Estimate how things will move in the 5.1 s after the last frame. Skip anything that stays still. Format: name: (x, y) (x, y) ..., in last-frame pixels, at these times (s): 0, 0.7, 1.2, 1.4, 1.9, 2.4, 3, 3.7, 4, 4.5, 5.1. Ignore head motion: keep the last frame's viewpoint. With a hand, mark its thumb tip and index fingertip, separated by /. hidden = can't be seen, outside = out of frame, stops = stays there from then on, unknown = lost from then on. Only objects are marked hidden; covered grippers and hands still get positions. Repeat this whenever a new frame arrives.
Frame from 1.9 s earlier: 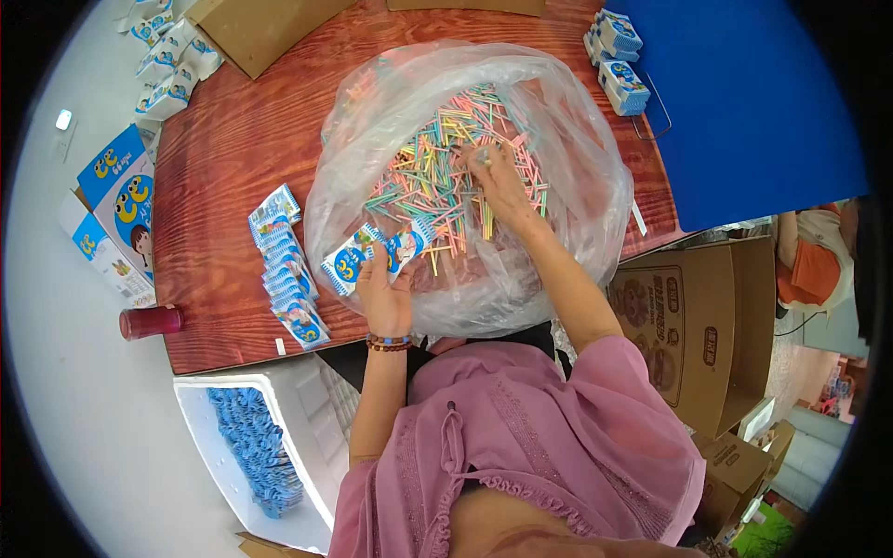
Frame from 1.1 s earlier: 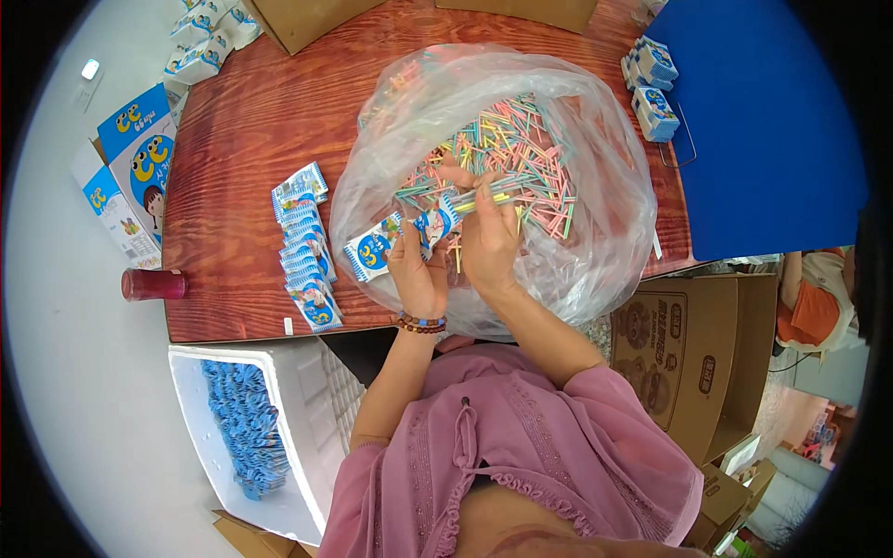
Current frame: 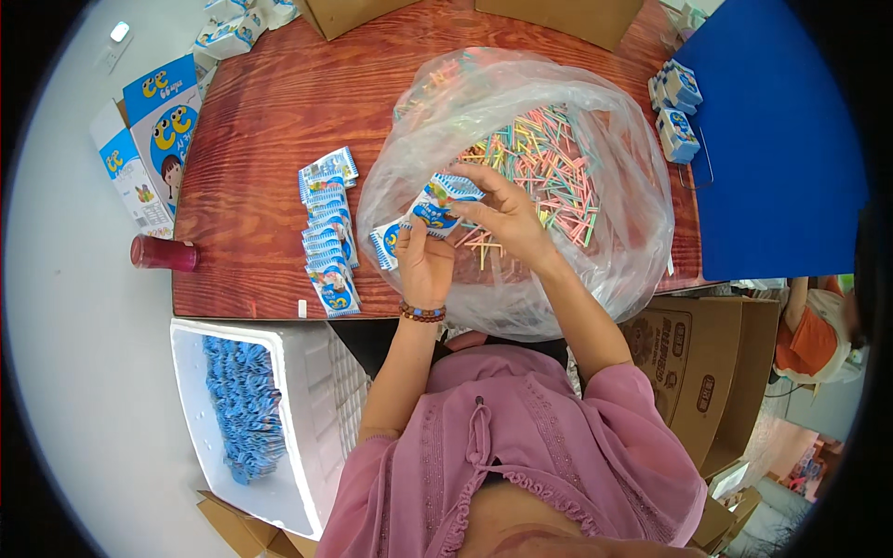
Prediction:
blue and white candy packet: (441, 204) (336, 285) hidden hidden hidden hidden hidden hidden hidden hidden hidden
bunch of blue and white candy packets: (328, 251) (328, 251) (327, 244) (327, 243) (310, 297) (315, 292) (311, 282) (238, 311) (237, 304) (243, 278) (280, 272)
left hand: (417, 219)/(426, 204) (352, 303)/(301, 301) (364, 270)/(302, 270) (364, 269)/(305, 265) (367, 283)/(287, 295) (368, 278)/(295, 283) (367, 280)/(296, 281) (294, 311)/(263, 312) (286, 298)/(257, 305) (267, 283)/(255, 295) (321, 280)/(286, 281)
right hand: (462, 203)/(454, 182) (341, 270)/(350, 271) (330, 178)/(333, 163) (329, 197)/(330, 183) (324, 263)/(316, 251) (341, 294)/(326, 254) (344, 280)/(334, 246) (267, 285)/(262, 277) (271, 278)/(272, 272) (263, 252)/(272, 244) (314, 261)/(291, 237)

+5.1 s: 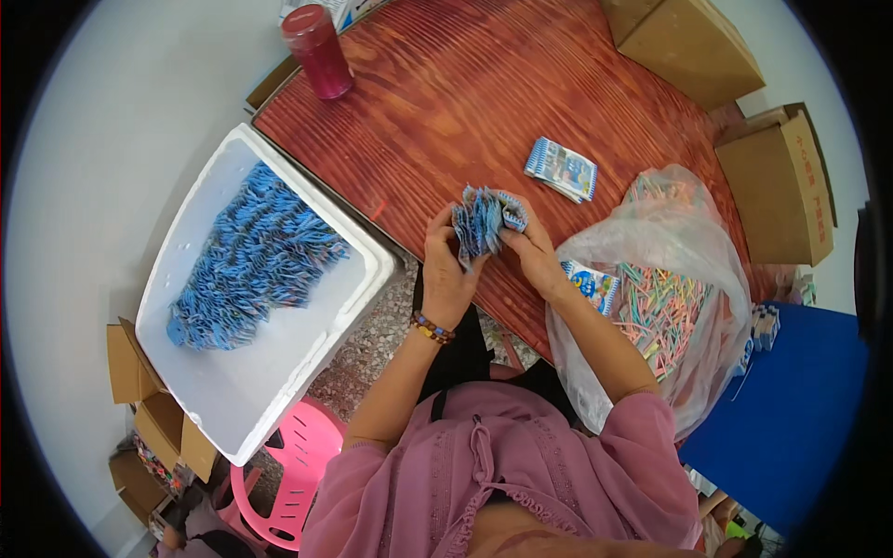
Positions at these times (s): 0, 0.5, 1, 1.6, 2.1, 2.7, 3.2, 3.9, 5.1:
bunch of blue and white candy packets: (483, 223) (496, 232) (517, 233) (529, 224) (427, 187) (343, 270) (350, 265) hidden hidden
left hand: (485, 252)/(453, 222) (506, 255)/(479, 200) (523, 262)/(498, 195) (533, 263)/(497, 199) (426, 229)/(400, 194) (346, 295)/(337, 263) (373, 296)/(346, 258) (373, 296)/(367, 263) (570, 270)/(571, 244)
right hand: (503, 234)/(499, 190) (520, 259)/(515, 202) (521, 248)/(533, 204) (529, 232)/(537, 206) (434, 200)/(448, 162) (336, 272)/(354, 251) (352, 263)/(354, 247) (352, 291)/(353, 284) (604, 270)/(603, 265)

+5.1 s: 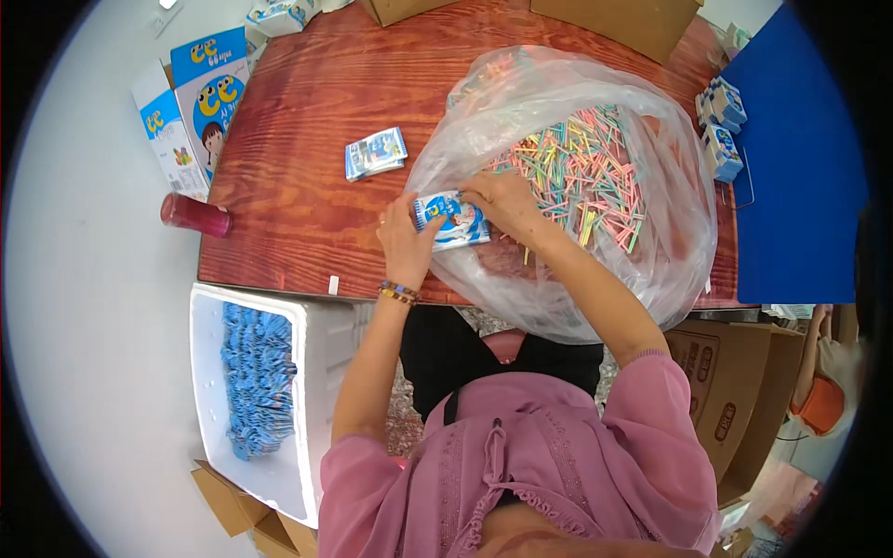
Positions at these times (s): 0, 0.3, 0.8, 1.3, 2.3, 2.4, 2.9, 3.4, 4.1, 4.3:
blue and white candy packet: (451, 218) (458, 210) (430, 196) (524, 213) (531, 217) (536, 217) (535, 220) (524, 221) (532, 226) (538, 228)
bunch of pastel candy sticks: hidden hidden hidden hidden hidden hidden hidden hidden (616, 119) (612, 142)
left hand: (433, 217)/(414, 198) (425, 217)/(414, 217) (395, 208)/(393, 210) (478, 212)/(483, 205) (478, 217)/(483, 210) (482, 218)/(489, 213) (479, 226)/(487, 221) (473, 229)/(482, 224) (476, 233)/(481, 226) (482, 234)/(487, 227)
right hand: (466, 193)/(466, 190) (467, 183)/(472, 173) (475, 187)/(473, 180) (529, 214)/(523, 215) (530, 257)/(517, 230) (530, 259)/(516, 232) (592, 145)/(588, 145) (561, 113)/(564, 102) (606, 123)/(599, 119) (599, 147)/(595, 136)

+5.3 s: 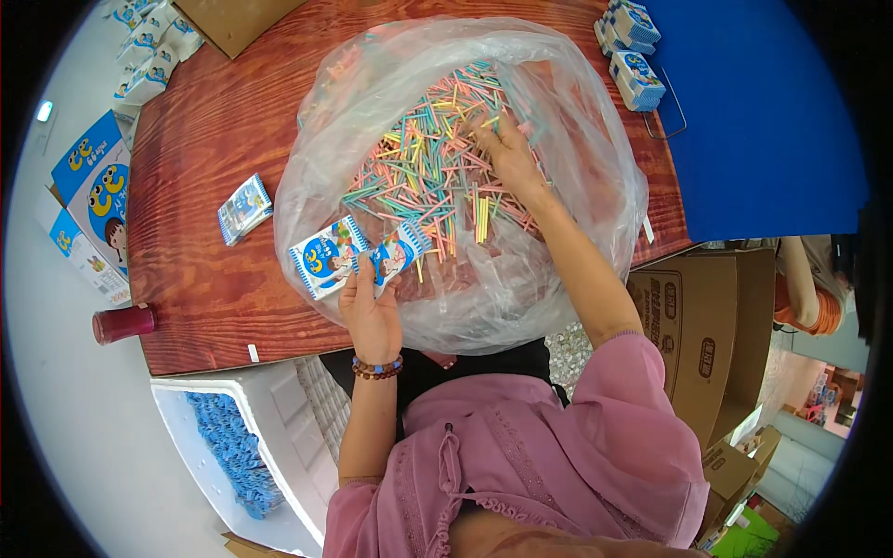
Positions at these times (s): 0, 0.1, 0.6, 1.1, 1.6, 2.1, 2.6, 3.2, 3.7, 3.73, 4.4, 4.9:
blue and white candy packet: (395, 254) (397, 253) (391, 251) (394, 256) (397, 256) (416, 222) (409, 231) (399, 218) (388, 232) (387, 232) (399, 231) (399, 232)
bunch of pastel candy sticks: (488, 121) (495, 118) (498, 110) (502, 103) (480, 138) (509, 144) (463, 187) hidden hidden hidden hidden hidden
few pink and teal candy sticks: hidden hidden hidden hidden hidden hidden hidden hidden hidden hidden (498, 138) (429, 189)
left hand: (358, 264)/(367, 254) (360, 263)/(369, 253) (356, 266)/(361, 256) (361, 265)/(365, 256) (363, 265)/(368, 255) (377, 232)/(394, 232) (381, 233)/(397, 226) (368, 231)/(381, 216) (357, 246)/(371, 231) (357, 246)/(371, 231) (369, 239)/(385, 229) (368, 237)/(382, 219)
right hand: (476, 129)/(473, 124) (486, 116)/(480, 115) (478, 127)/(482, 124) (488, 112)/(485, 111) (467, 146)/(466, 124) (509, 130)/(491, 130) (469, 178)/(447, 170) (484, 151)/(458, 149) (483, 160)/(491, 155) (484, 160)/(491, 155) (494, 145)/(503, 152) (430, 199)/(425, 195)

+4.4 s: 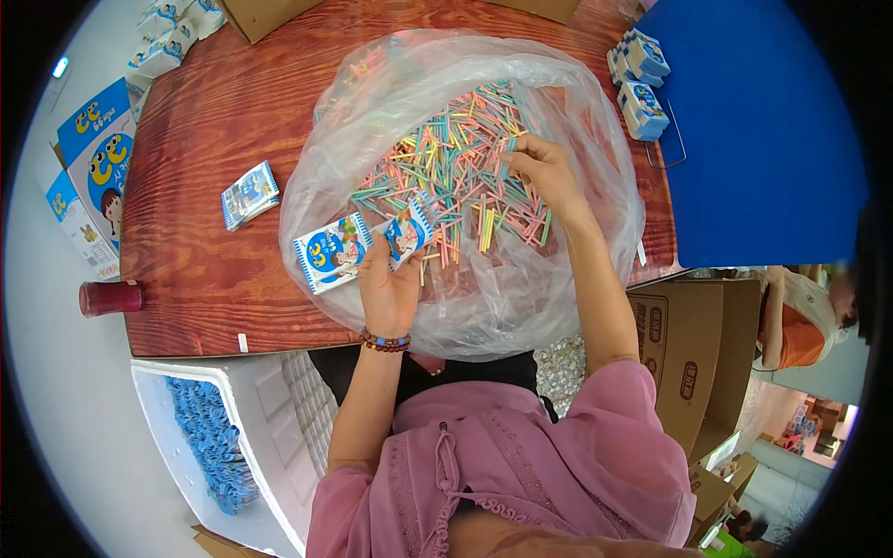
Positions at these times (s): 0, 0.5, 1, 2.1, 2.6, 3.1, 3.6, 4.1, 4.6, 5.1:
blue and white candy packet: (406, 233) (407, 234) (381, 219) (277, 226) (258, 225) stops
blue and white candy packet: (332, 252) (332, 252) (332, 252) (332, 252) (332, 252) (333, 255) (319, 246) (375, 251) (399, 249) (395, 259)
few pink and teal candy sticks: (508, 153) (443, 195) (485, 165) (325, 179) hidden hidden hidden hidden hidden hidden
left hand: (374, 239)/(392, 230) (375, 237)/(389, 221) (355, 234)/(365, 206) (281, 230)/(279, 224) (254, 221)/(234, 223) (311, 248)/(296, 250) (304, 241)/(302, 234) (343, 245)/(343, 235) (353, 248)/(358, 236) (354, 259)/(358, 246)
right hand: (503, 160)/(511, 167) (443, 204)/(439, 200) (453, 183)/(430, 181) (305, 199)/(313, 203) (390, 211)/(399, 199) (348, 225)/(354, 215) (342, 211)/(340, 209) (396, 231)/(401, 239) (411, 276)/(395, 252) (534, 181)/(542, 178)

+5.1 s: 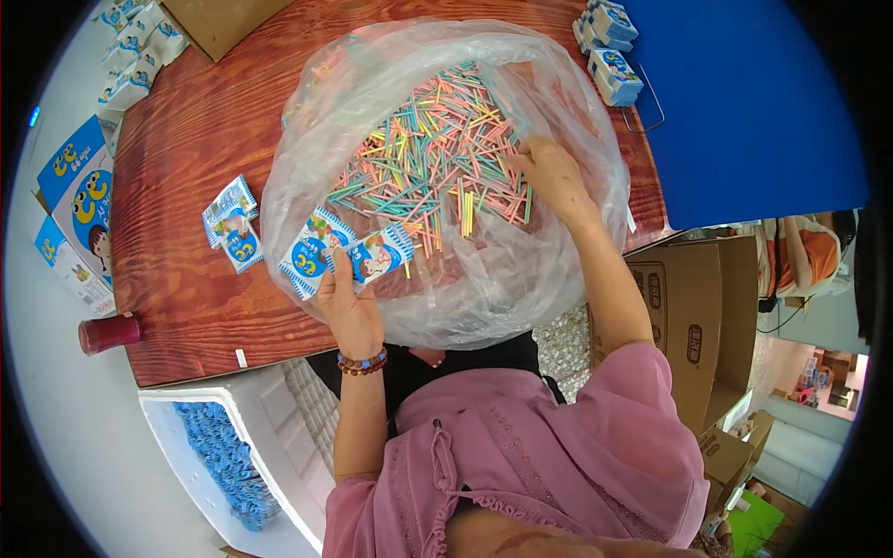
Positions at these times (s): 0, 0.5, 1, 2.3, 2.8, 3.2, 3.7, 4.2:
blue and white candy packet: (377, 254) (373, 256) (373, 257) (401, 227) (392, 229) (348, 227) (269, 265) (235, 248)
bunch of mostly pink candy sticks: hidden hidden (496, 144) (470, 175) (438, 198) hidden hidden hidden
left hand: (338, 259)/(341, 246) (338, 262)/(339, 249) (338, 263)/(340, 249) (365, 234)/(376, 226) (356, 234)/(370, 220) (331, 234)/(345, 208) (273, 274)/(270, 251) (257, 264)/(235, 260)
right hand: (512, 159)/(520, 155) (490, 178)/(502, 161) (494, 164)/(495, 152) (479, 163)/(472, 150) (443, 191)/(434, 188) (373, 226)/(359, 173) (288, 240)/(289, 235) (246, 219)/(254, 213)

